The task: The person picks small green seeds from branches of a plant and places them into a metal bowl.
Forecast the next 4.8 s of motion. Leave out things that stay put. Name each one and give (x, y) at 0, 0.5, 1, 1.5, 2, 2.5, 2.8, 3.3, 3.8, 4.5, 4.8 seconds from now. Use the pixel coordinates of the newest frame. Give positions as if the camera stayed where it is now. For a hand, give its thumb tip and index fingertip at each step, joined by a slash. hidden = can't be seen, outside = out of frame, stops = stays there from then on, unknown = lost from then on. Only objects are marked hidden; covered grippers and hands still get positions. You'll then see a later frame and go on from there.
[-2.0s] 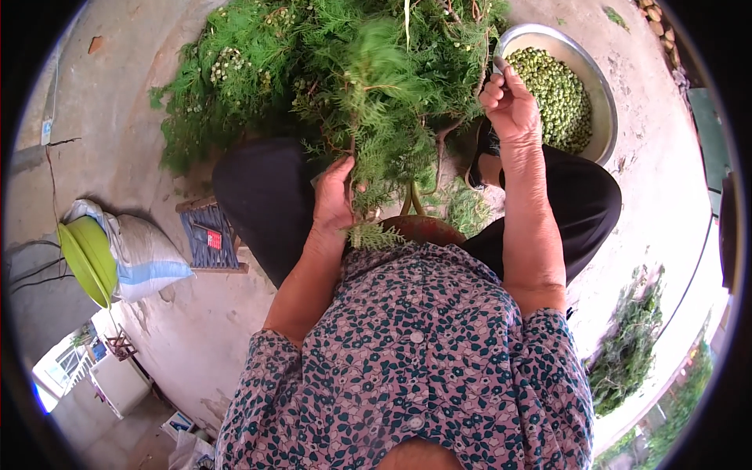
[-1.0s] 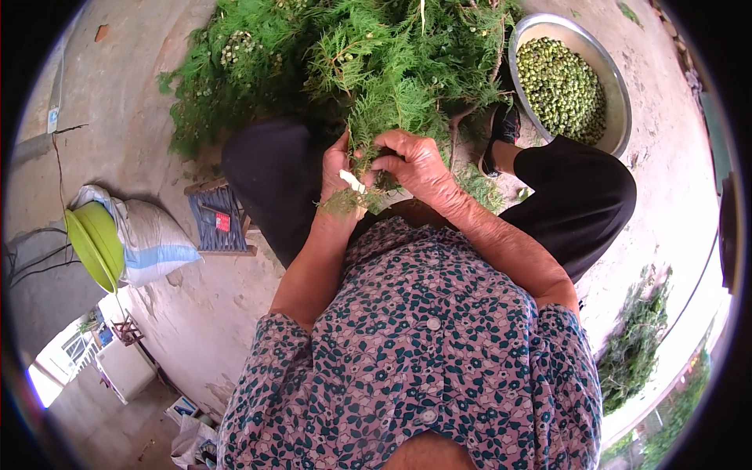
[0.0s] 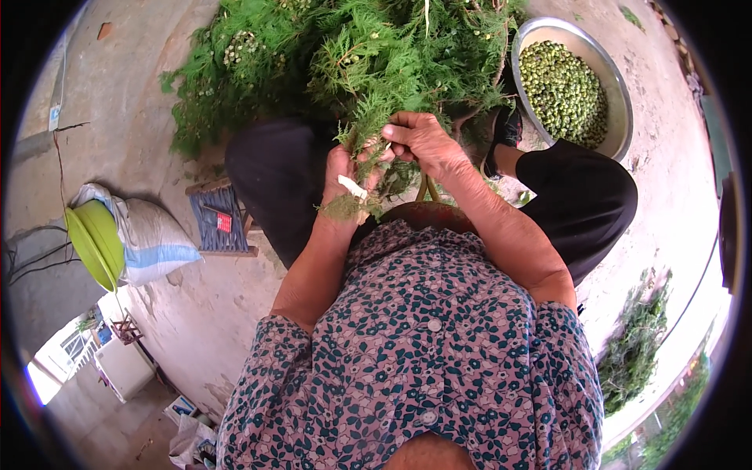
leafy cypress branch: (376, 103) (374, 102) (375, 102) (369, 99) (374, 104) (373, 100) (381, 88) (373, 85) (375, 85) (380, 71) (382, 71)
handful of small green seeds: hidden hidden hidden (426, 152) (425, 154) (424, 157) (416, 146) (402, 129) (538, 92) hidden hidden
left hand: (357, 131)/(369, 135) (359, 129)/(368, 139) (355, 137)/(366, 138) (354, 123)/(355, 130) (352, 124)/(347, 133) (349, 117)/(360, 118) (366, 103)/(387, 112) (384, 122)/(384, 121) (360, 113)/(365, 122) (358, 88)/(367, 92) (362, 86)/(370, 92)
right hand: (385, 129)/(384, 130) (390, 160)/(391, 147) (385, 157)/(389, 142) (425, 134)/(417, 133) (394, 169)/(391, 163) (429, 141)/(422, 142) (408, 126)/(401, 122) (407, 128)/(401, 119) (557, 90)/(540, 79) (402, 156)/(388, 147) (401, 154)/(391, 159)

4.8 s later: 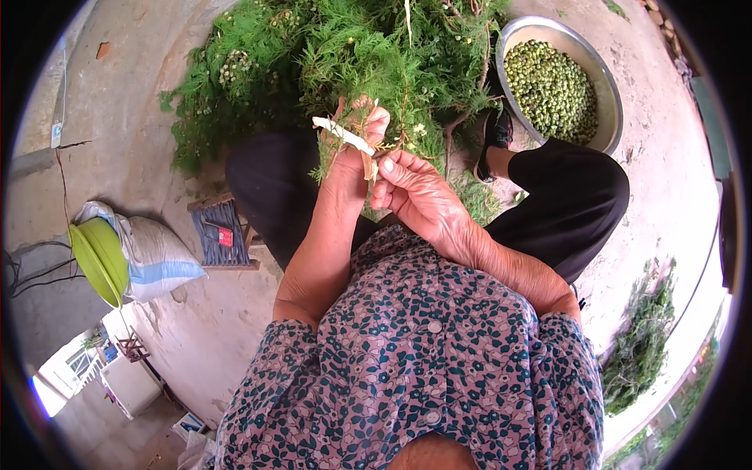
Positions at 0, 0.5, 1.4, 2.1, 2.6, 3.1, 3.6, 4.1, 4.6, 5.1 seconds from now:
leafy cypress branch: (367, 82) (363, 89) (360, 95) (378, 100) (392, 94) (381, 100) stops
left hand: (350, 98)/(358, 103) (330, 106)/(337, 116) (333, 122)/(340, 134) (361, 121)/(381, 137) (364, 133)/(370, 142) (405, 119)/(405, 111) (390, 132)/(400, 119) (383, 130)/(390, 119) (399, 119)/(400, 114) (390, 121)/(393, 115)
right hand: (388, 160)/(379, 165) (413, 168)/(409, 157) (548, 94)/(540, 92) (412, 152)/(410, 155) (427, 141)/(427, 140) (423, 152)/(423, 145) (419, 157)/(418, 149) (417, 161)/(418, 154) (412, 163)/(413, 154) (458, 125)/(453, 112)

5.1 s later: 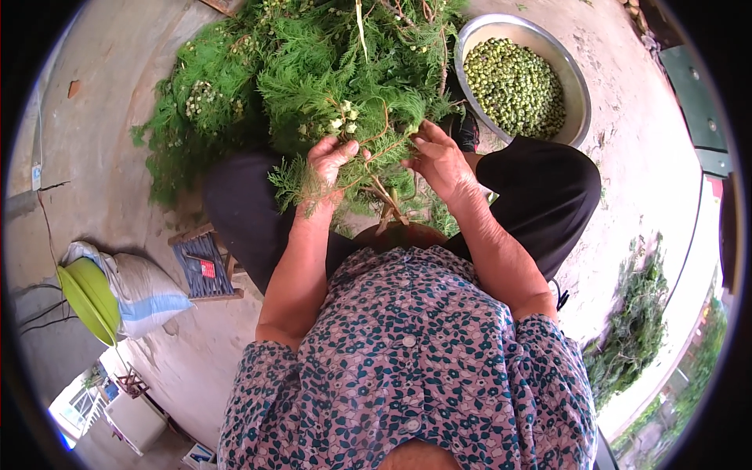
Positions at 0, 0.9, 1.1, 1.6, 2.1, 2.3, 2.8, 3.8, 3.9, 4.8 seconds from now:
left hand: (354, 141)/(357, 135) (350, 140)/(351, 134) (356, 140)/(358, 136) (370, 142)/(369, 132) (371, 140)/(372, 139) (384, 152)/(386, 136) (386, 144)/(380, 130) (387, 146)/(378, 130) (387, 149)/(379, 132) (351, 125)/(360, 128)
right hand: (424, 136)/(418, 123) (422, 147)/(431, 148) (430, 140)/(439, 142) (425, 128)/(418, 119) (402, 150)/(397, 115) (396, 153)/(395, 114) (392, 153)/(390, 106) (384, 138)/(385, 127) (374, 135)/(379, 118) (400, 117)/(393, 112)

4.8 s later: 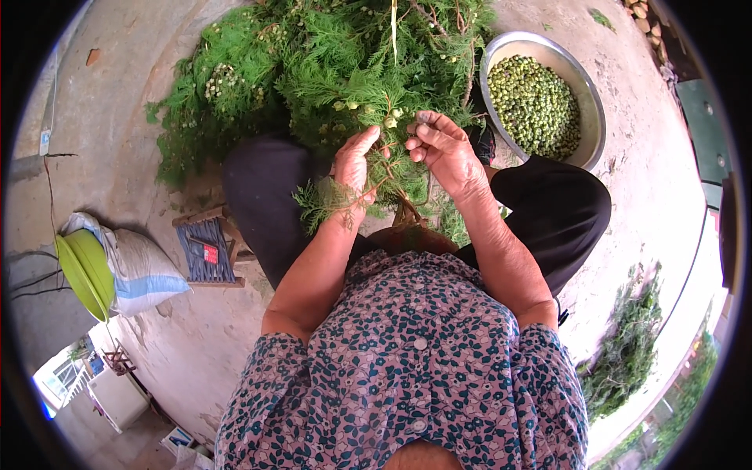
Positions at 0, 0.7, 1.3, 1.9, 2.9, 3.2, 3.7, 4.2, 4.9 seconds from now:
leafy cypress branch: (364, 117) (366, 116) (363, 114) (368, 114) (372, 114) (366, 115) (371, 108) (375, 111) (381, 107)
handful of small green seeds: hidden hidden hidden hidden hidden (475, 115) (460, 109) (444, 103) (431, 129)
left hand: (373, 126)/(381, 130) (374, 129)/(381, 132) (370, 128)/(379, 131) (370, 129)/(384, 129) (380, 133)/(383, 135) (383, 136)/(386, 142) (401, 141)/(402, 144) (401, 143)/(387, 161) (404, 147)/(390, 160)
right hand: (423, 123)/(416, 118) (447, 89)/(442, 92) (394, 132)/(397, 127) (414, 117)/(411, 113) (446, 115)/(443, 102) (483, 101)/(474, 101) (404, 105)/(406, 98) (457, 81)/(444, 86) (416, 88)/(418, 86)

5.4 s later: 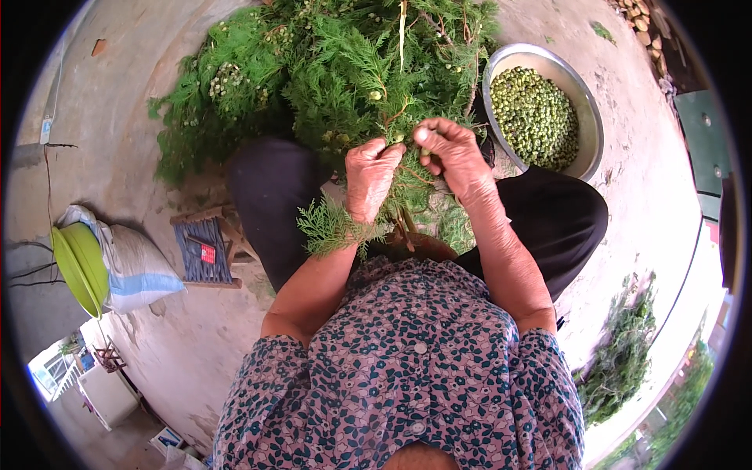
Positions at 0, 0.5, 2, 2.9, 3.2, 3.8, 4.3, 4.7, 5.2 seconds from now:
handful of small green seeds: (427, 154) hidden (401, 150) (397, 151) (400, 150) (406, 161) (407, 170) (407, 170) (400, 169)
left hand: (401, 150)/(392, 163) (400, 144)/(392, 158) (386, 140)/(386, 140) (366, 131)/(371, 128) (358, 134)/(366, 131) (394, 156)/(403, 141) (395, 167)/(403, 154) (395, 159)/(397, 151) (408, 178)/(408, 159)
right hand: (420, 130)/(418, 129) (410, 128)/(410, 126) (391, 154)/(391, 142) (422, 125)/(390, 131) (432, 122)/(392, 130) (450, 123)/(389, 141) (443, 129)/(385, 148) stops

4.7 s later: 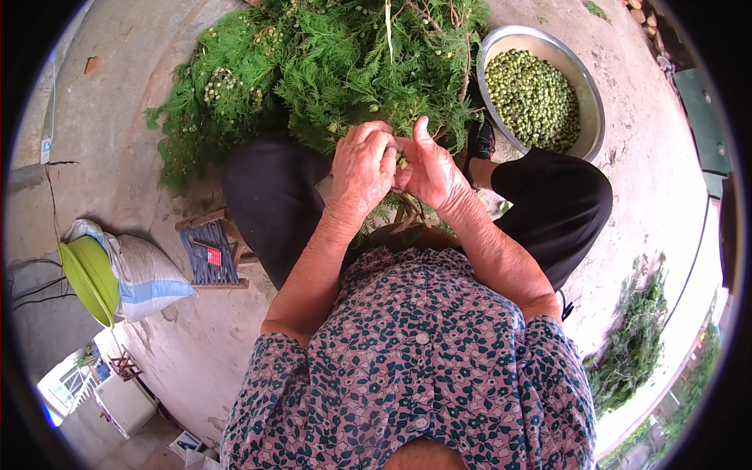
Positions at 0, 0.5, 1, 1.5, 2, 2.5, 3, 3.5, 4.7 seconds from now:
leafy cypress branch: (362, 108) (362, 108) (362, 108) (362, 108) (362, 108) (362, 108) (361, 111) (345, 99) (336, 100)
handful of small green seeds: (401, 160) (393, 159) (386, 158) (393, 163) (483, 117) hidden hidden hidden hidden
left hand: (388, 150)/(390, 142) (403, 167)/(401, 149) (398, 152)/(395, 148) (377, 137)/(385, 130) (401, 165)/(404, 166) (437, 215)/(441, 207) (370, 141)/(372, 132) (360, 103)/(355, 102) (333, 108)/(351, 110)
right hand: (430, 114)/(375, 142) (433, 117)/(376, 139) (430, 119)/(374, 140) (395, 144)/(381, 145) (496, 100)/(484, 100) (515, 83)/(507, 84) (392, 141)/(399, 146) (388, 140)/(388, 151) (411, 80)/(398, 75)

